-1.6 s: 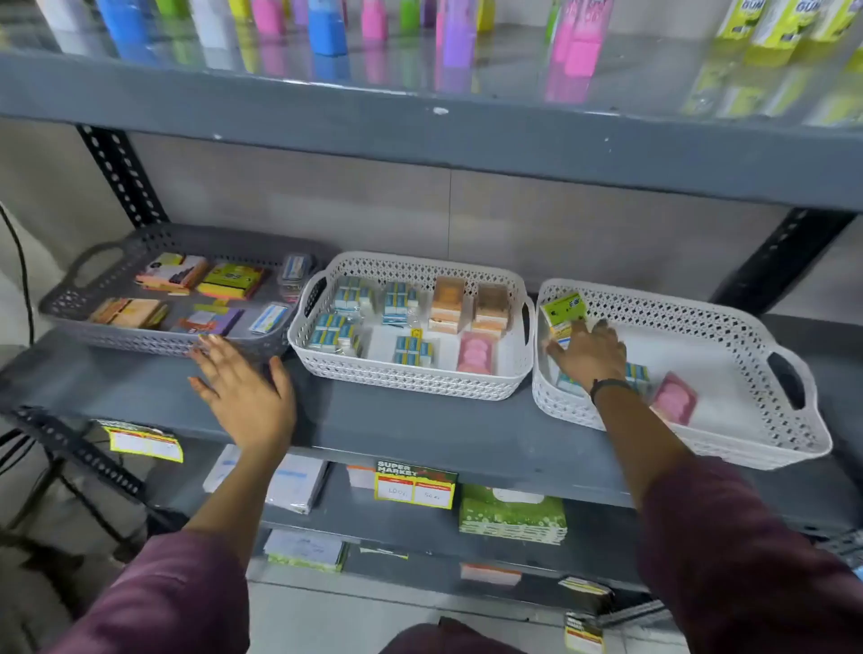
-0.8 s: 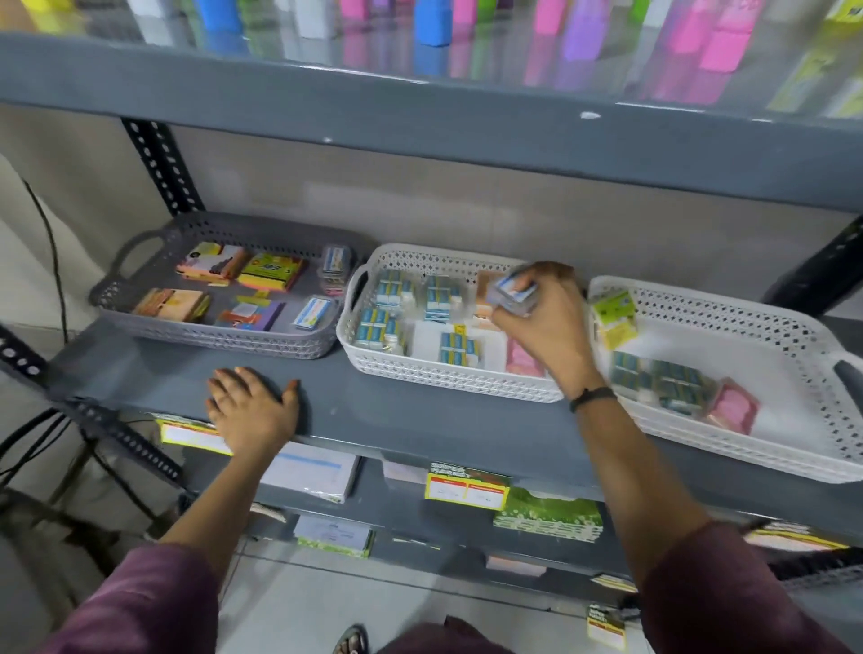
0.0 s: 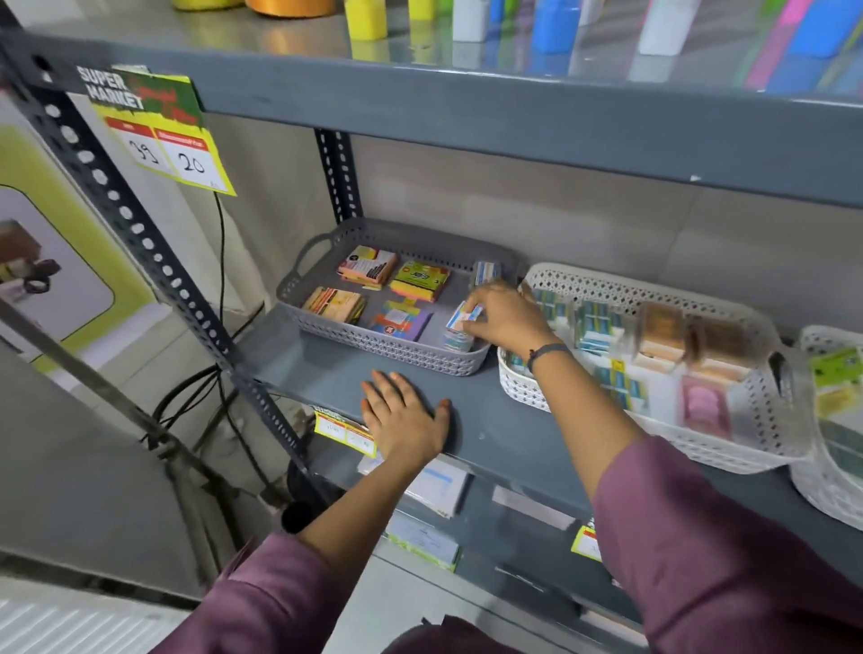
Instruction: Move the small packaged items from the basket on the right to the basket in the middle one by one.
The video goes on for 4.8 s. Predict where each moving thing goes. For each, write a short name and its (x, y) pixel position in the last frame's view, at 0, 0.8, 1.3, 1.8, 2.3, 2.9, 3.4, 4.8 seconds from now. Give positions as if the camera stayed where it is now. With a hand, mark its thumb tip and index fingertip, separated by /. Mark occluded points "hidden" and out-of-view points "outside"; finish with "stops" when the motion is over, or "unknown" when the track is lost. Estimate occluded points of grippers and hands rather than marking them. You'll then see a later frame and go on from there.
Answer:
green and yellow flat packets: (839, 378) (832, 365) (852, 328) (423, 301) (398, 323) (408, 325) stops
blue-green striped packs in clear wrap: (844, 448) (844, 448) (844, 448) (844, 448) (844, 448) (844, 448) (806, 455) outside
left hand: (442, 396)/(389, 371) (447, 396)/(391, 372) (451, 399)/(390, 371) (457, 404)/(390, 370) (454, 403)/(389, 368) (610, 447)/(537, 409) (658, 472)/(580, 428) (668, 476)/(583, 426)
right hand: (460, 324)/(468, 312) (807, 406)/(833, 368) outside/(832, 313) (451, 297)/(427, 285) (410, 318)/(419, 324) (741, 370)/(713, 338) (847, 495)/(828, 428) outside

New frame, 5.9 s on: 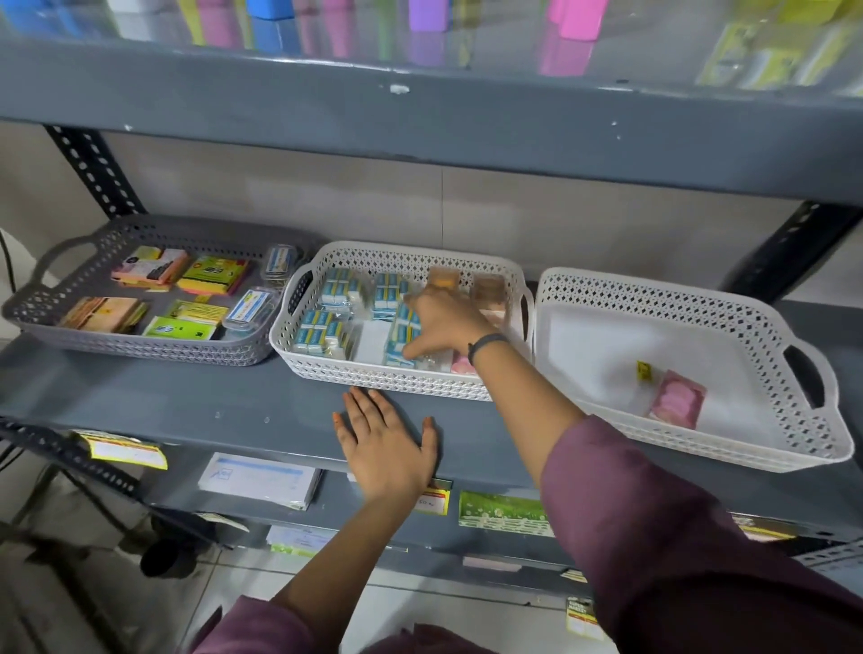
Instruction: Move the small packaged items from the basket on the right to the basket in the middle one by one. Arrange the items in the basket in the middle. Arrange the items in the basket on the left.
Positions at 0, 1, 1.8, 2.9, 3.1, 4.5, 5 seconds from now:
clear plastic box with blue-white label: (248, 309) (248, 309) (248, 309) (248, 309) (248, 309) (188, 299) (121, 283)
pink item in clear pack: (677, 401) (658, 382) (477, 343) stops
left hand: (424, 413)/(365, 385) (425, 416)/(366, 390) (389, 381)/(388, 386) (391, 250)/(401, 286) (374, 272)/(369, 317) (195, 249)/(238, 294) (124, 240)/(161, 281)
right hand: (406, 358)/(418, 327) (636, 406)/(658, 338) (464, 357)/(467, 310) (507, 265)/(478, 278) (440, 275)/(434, 296) (230, 247)/(237, 273) (199, 239)/(230, 263)

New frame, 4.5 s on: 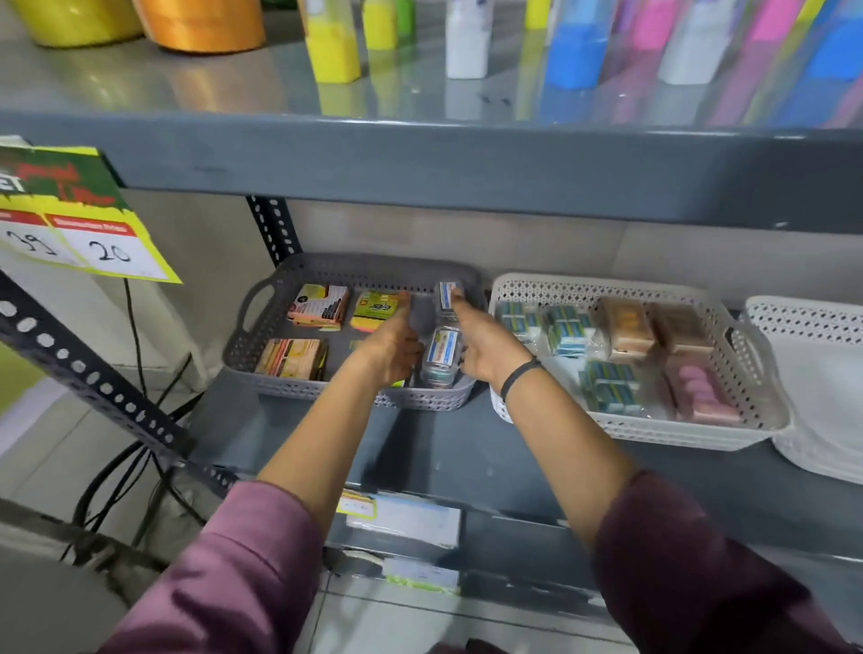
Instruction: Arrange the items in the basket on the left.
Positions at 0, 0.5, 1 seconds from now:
clear plastic box with blue-white label: (442, 352) (416, 344) (416, 344)
left hand: (407, 293)/(442, 337) (338, 287)/(348, 322) (344, 287)/(347, 330)
right hand: (444, 290)/(433, 314) (423, 285)/(429, 305) (386, 302)/(391, 333)

